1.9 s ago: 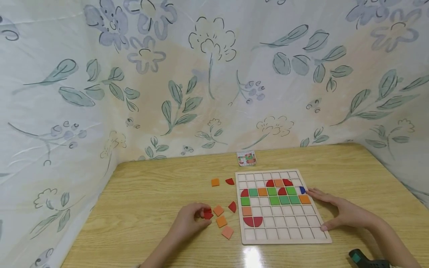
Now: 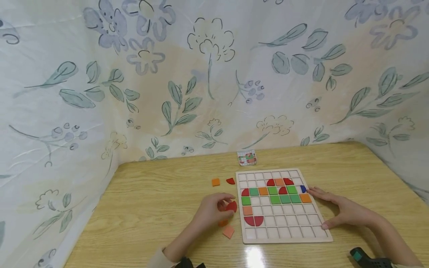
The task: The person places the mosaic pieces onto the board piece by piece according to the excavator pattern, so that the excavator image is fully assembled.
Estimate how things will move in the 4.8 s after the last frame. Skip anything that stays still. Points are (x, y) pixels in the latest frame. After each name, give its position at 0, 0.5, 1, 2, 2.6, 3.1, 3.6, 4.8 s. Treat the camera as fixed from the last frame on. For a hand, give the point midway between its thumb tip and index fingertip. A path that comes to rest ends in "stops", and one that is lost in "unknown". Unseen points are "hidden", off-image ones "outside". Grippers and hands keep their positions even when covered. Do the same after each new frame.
red quarter-circle tile: (223, 208) (268, 204) (276, 208) (278, 208) stops
left hand: (236, 207) (275, 206) (285, 209) (286, 209) (286, 209) (258, 204) (234, 201) (236, 206)

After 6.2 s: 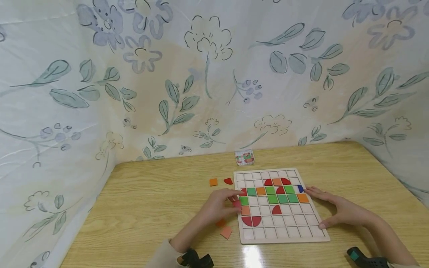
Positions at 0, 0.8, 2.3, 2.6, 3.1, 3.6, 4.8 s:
red quarter-circle tile: (237, 204) (278, 218) stops
left hand: (244, 204) (286, 220) (286, 220) (275, 216) (237, 204) (219, 209) (218, 208)

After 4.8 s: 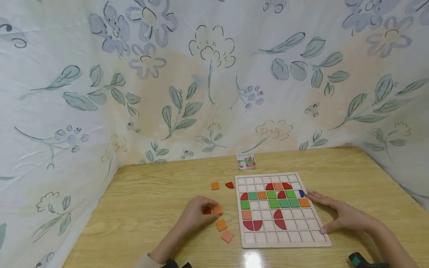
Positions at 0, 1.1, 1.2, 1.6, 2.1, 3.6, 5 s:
light orange square tile: (218, 211) (246, 207) (252, 208) (268, 209) (284, 212) (288, 213) (288, 213)
left hand: (220, 211) (249, 209) (254, 209) (271, 212) (288, 213) (276, 217) (230, 234)

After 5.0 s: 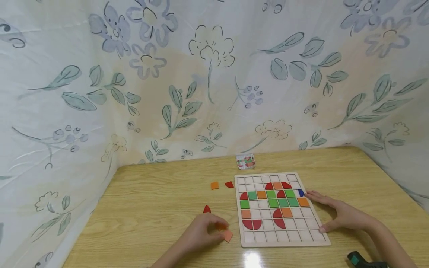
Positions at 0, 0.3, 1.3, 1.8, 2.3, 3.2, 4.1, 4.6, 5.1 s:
salmon square tile: (227, 235) (227, 236) (227, 237) (226, 234) (238, 229) (282, 220) (290, 224) stops
left hand: (229, 233) (230, 237) (231, 241) (230, 237) (243, 232) (288, 222) (295, 228) (298, 230) (287, 221)

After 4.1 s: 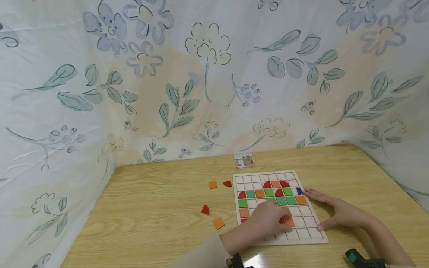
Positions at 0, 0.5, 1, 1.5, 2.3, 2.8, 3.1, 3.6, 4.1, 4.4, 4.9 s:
orange square tile: (213, 185) (213, 185) (213, 185) (213, 185) (213, 185) (213, 185) (212, 185) (212, 186) (211, 184) (214, 185) (241, 190)
left hand: (294, 226) (296, 228) (286, 219) (243, 201) (216, 183) (217, 186) (216, 186) (215, 186) (214, 185) (219, 186) (246, 191)

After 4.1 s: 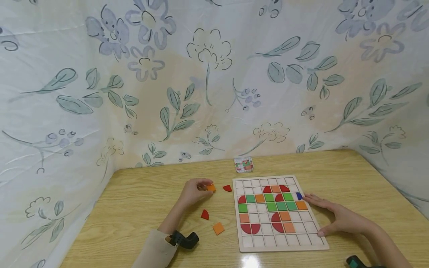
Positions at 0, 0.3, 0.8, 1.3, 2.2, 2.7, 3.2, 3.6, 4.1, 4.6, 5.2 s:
orange square tile: (210, 188) (214, 189) (241, 194) (278, 208) (295, 215) stops
left hand: (214, 189) (219, 190) (246, 195) (284, 210) (301, 218) (303, 219) (290, 217) (258, 217) (229, 219) (220, 230) (223, 233)

